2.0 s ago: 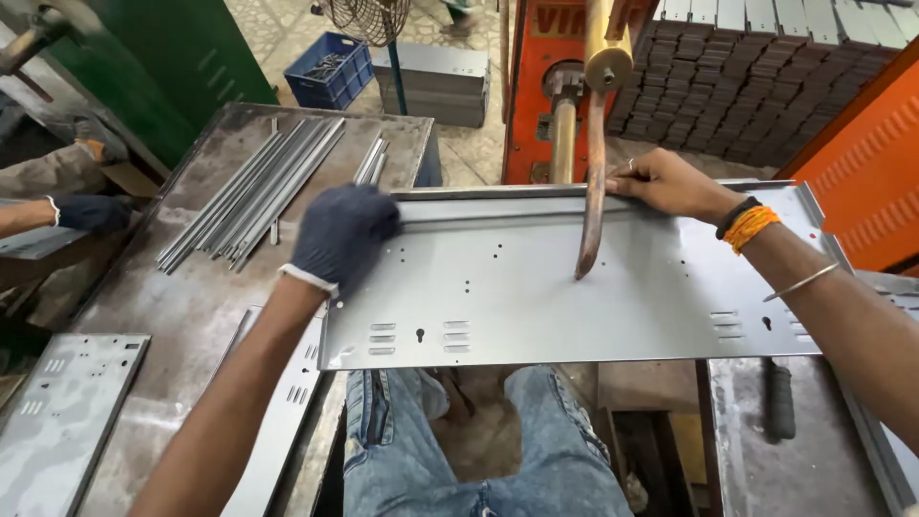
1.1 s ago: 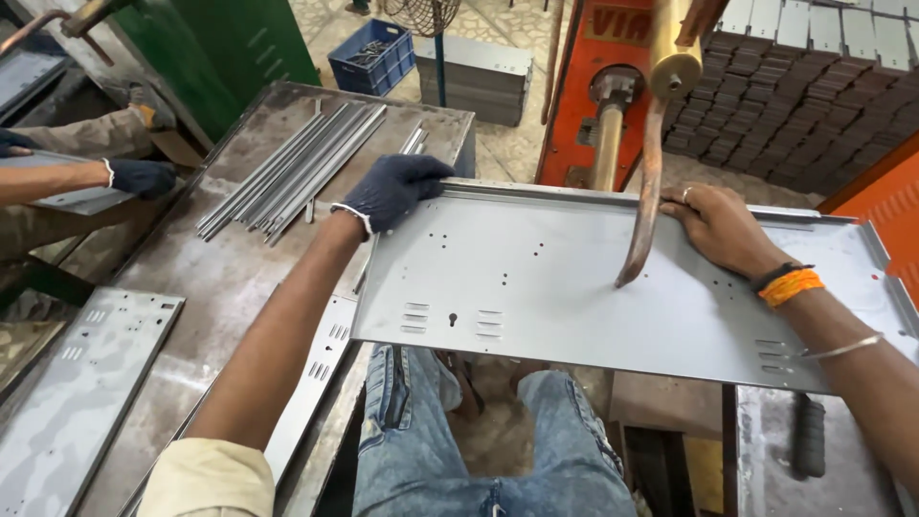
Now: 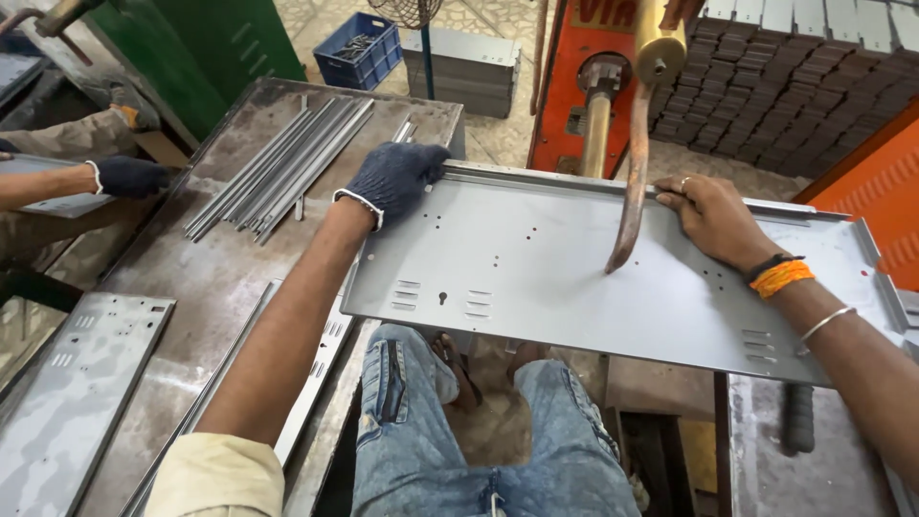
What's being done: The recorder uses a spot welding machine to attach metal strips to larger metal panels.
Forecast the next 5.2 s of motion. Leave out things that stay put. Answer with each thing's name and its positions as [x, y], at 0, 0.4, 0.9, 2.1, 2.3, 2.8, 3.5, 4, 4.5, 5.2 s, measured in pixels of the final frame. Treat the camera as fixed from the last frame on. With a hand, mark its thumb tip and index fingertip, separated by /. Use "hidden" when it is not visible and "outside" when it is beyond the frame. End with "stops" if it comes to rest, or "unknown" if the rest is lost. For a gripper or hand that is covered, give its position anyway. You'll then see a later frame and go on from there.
grey vented metal panel: [610, 273] [608, 272] [615, 273] [634, 366] [633, 370] [640, 369] [722, 395] [733, 397] [760, 415] [783, 425]
long metal guide bar: [625, 188] [627, 187] [627, 188] [647, 263] [648, 267] [651, 264] [751, 290] [763, 292] [784, 301] [803, 310]
thin metal strip: [625, 197] [627, 197] [626, 198] [646, 272] [647, 276] [650, 272] [747, 300] [756, 302] [780, 311] [799, 317]
left hand: [432, 174]/[446, 161] [437, 170]/[439, 169] [438, 173]/[439, 171] [427, 249]/[439, 235] [421, 252]/[436, 236] [429, 259]/[441, 242] [512, 257]/[522, 243] [532, 253]/[535, 244] [557, 214]/[563, 214] [596, 242]/[593, 245]
right hand: [663, 197]/[660, 189] [656, 197]/[664, 193] [640, 192]/[638, 182] [656, 267]/[680, 283] [656, 272]/[679, 288] [657, 273]/[676, 273] [758, 296]/[778, 297] [741, 296]/[763, 298] [796, 311]/[810, 311] [824, 327]/[838, 327]

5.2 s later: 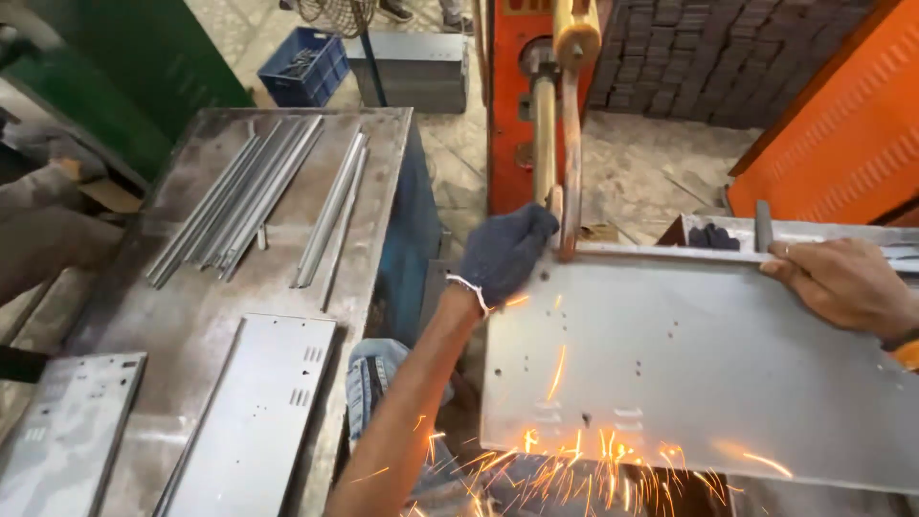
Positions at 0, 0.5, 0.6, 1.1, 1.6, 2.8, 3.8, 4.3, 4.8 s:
grey vented metal panel: [740, 366] [574, 322] [553, 320] [474, 328] [475, 332] [381, 378] [468, 445] [397, 436] [169, 473]
long metal guide bar: [747, 256] [583, 220] [564, 218] [504, 227] [495, 233] [407, 274] [478, 360] [673, 354] [414, 305]
thin metal strip: [744, 263] [583, 229] [563, 227] [503, 234] [495, 240] hidden hidden hidden hidden
left hand: [545, 216]/[545, 219] [396, 221]/[379, 222] [367, 221]/[349, 214] [530, 241]/[509, 239] [523, 237]/[508, 234] [434, 281]/[416, 281] [506, 384]/[492, 357] [437, 341]/[423, 341] [142, 396]/[146, 394]
right hand: [771, 269]/[785, 267] [686, 230]/[692, 219] [677, 226]/[686, 228] [611, 241]/[623, 247] [606, 237]/[618, 238] [622, 262]/[615, 257] [532, 376]/[546, 347] [738, 397]/[748, 390] [473, 331]/[479, 323]

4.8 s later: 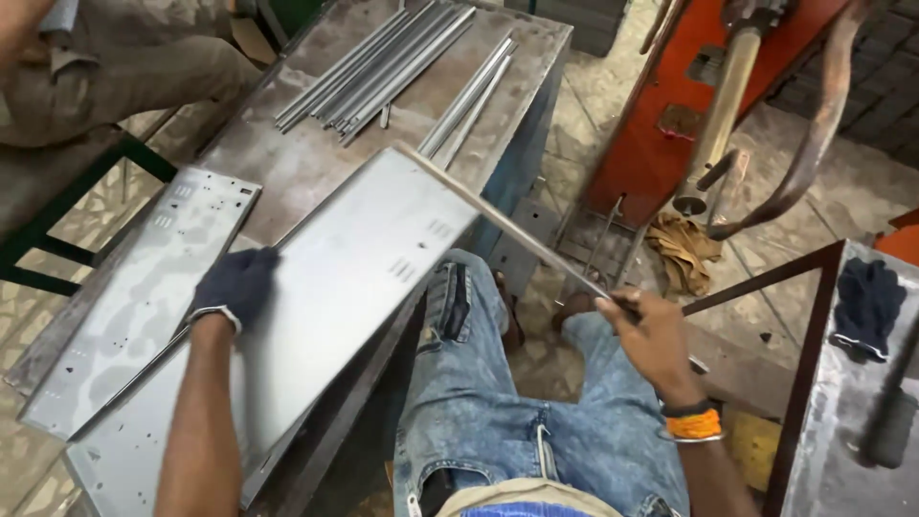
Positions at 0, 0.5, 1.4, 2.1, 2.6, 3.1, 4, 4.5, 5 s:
grey vented metal panel: [287, 330] [330, 280] stops
grey vented metal panel: outside outside outside outside hidden outside [652, 307] [732, 308] [876, 308]
long metal guide bar: [546, 256] [611, 323] outside outside outside outside outside outside outside
left hand: [272, 254]/[272, 252] [552, 281]/[567, 292] outside/[918, 498] outside [893, 398]/[895, 433] outside [705, 260]/[704, 244] [664, 235]/[658, 245] [765, 367]/[790, 357]
right hand: [602, 304]/[607, 297] [647, 364]/[658, 357] outside outside outside outside [850, 384]/[844, 380] outside outside

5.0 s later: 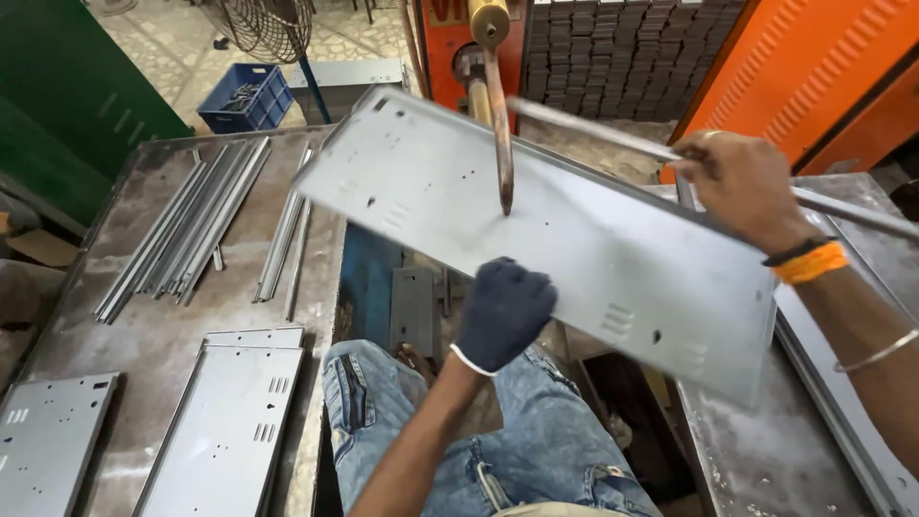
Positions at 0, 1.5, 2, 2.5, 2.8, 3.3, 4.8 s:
grey vented metal panel: [538, 237] [529, 218] [509, 211] [508, 220] [508, 220] [508, 223] [521, 225]
long metal guide bar: [711, 169] [552, 143] [534, 144] [536, 150] [532, 147] [532, 145] [533, 138]
thin metal strip: hidden hidden hidden hidden hidden [288, 234] [232, 218]
left hand: [543, 310]/[549, 294] [284, 291]/[282, 290] [291, 297]/[287, 298] [271, 295]/[270, 291] [286, 294]/[285, 299] [281, 290]/[278, 294] [227, 350]/[236, 341]
right hand: [681, 162]/[681, 152] [558, 151]/[572, 147] [548, 151]/[557, 155] [548, 158]/[557, 160] [546, 158]/[554, 162] [546, 151]/[551, 154] [540, 141]/[539, 135]

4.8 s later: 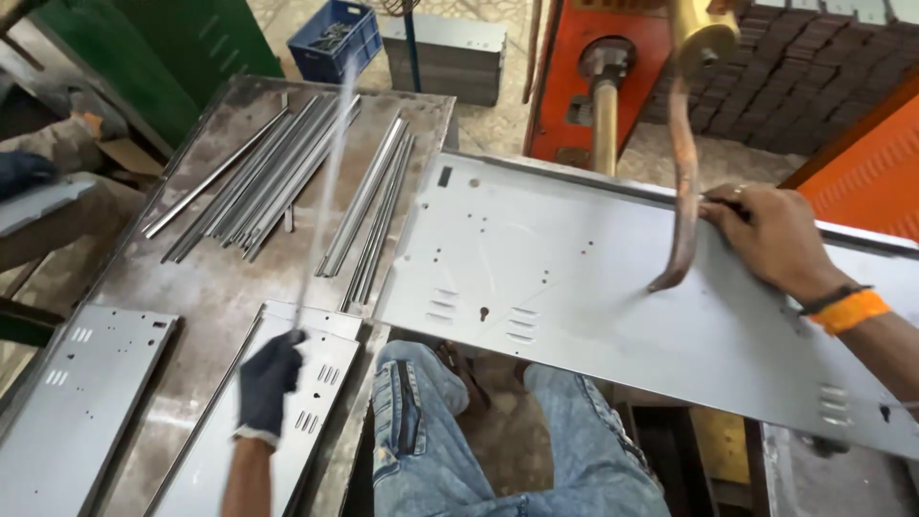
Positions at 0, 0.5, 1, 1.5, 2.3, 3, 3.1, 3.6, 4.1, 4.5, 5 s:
grey vented metal panel: [653, 294] [667, 305] [680, 310] [669, 309] [667, 309] [669, 316] [671, 315] [670, 342] [676, 402] [678, 407] [724, 416]
long metal guide bar: [704, 198] [692, 203] [726, 208] [691, 206] [694, 209] [689, 213] [690, 212] [688, 232] [693, 286] [694, 288] [747, 300]
thin metal strip: [324, 201] [488, 272] [709, 219] [688, 216] [692, 219] [686, 222] [687, 221] [685, 242] [691, 295] [692, 297] [745, 310]
left hand: [293, 344]/[303, 334] [289, 277]/[305, 270] [513, 199]/[498, 198] [468, 183]/[465, 174] [492, 185]/[490, 167] [486, 187]/[477, 184] [482, 189]/[477, 183] [459, 219]/[465, 206] [441, 266]/[452, 255] [450, 268]/[455, 257] [485, 272]/[490, 257]
right hand: [715, 206]/[711, 196] [698, 204]/[691, 198] [705, 220]/[689, 201] [712, 216]/[703, 200] [707, 218]/[704, 204] [863, 249]/[864, 242] [862, 247]/[870, 241] [882, 266]/[873, 264] [887, 322]/[897, 325] [892, 324]/[886, 313] [758, 319]/[782, 321]

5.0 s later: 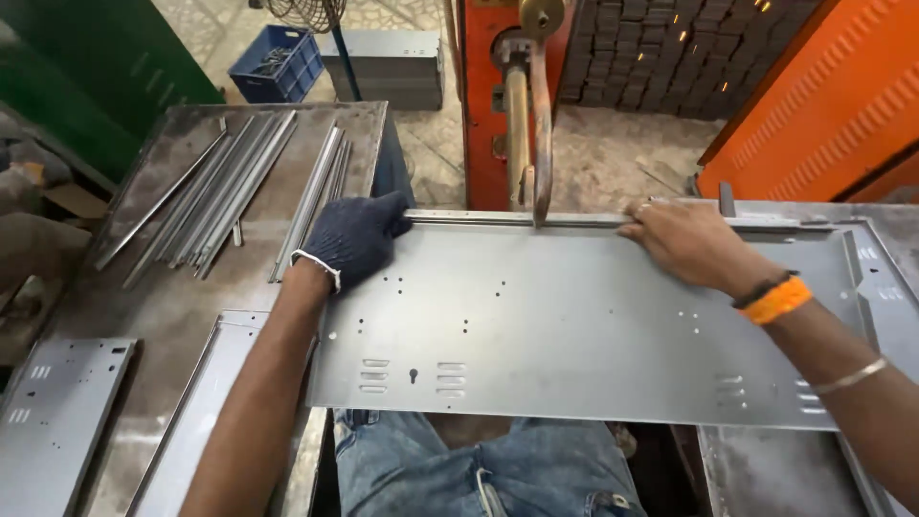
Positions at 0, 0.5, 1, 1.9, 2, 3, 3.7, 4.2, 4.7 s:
grey vented metal panel: [606, 319] [629, 315] [654, 322] [713, 321] [712, 330] [488, 314] [465, 329] [393, 322] [357, 338]
long metal guide bar: [610, 218] [621, 215] [654, 221] [714, 222] [710, 228] [486, 216] [461, 227] [399, 223] [372, 236]
thin metal strip: [610, 227] [621, 223] [655, 230] [714, 232] [711, 236] [486, 224] [460, 234] [399, 231] [372, 244]
left hand: [392, 229]/[396, 216] [416, 226]/[419, 218] [442, 232]/[440, 229] [509, 192]/[513, 196] [509, 200]/[514, 205] [432, 217]/[414, 200] [503, 236]/[480, 238] [451, 235]/[430, 237] [406, 242]/[378, 248]
right hand: [628, 235]/[649, 235] [641, 220]/[650, 213] [667, 231]/[683, 231] [740, 234]/[768, 231] [735, 237]/[776, 240] [570, 221]/[589, 223] [565, 234]/[563, 226] [587, 236]/[588, 223] [603, 246]/[594, 240]

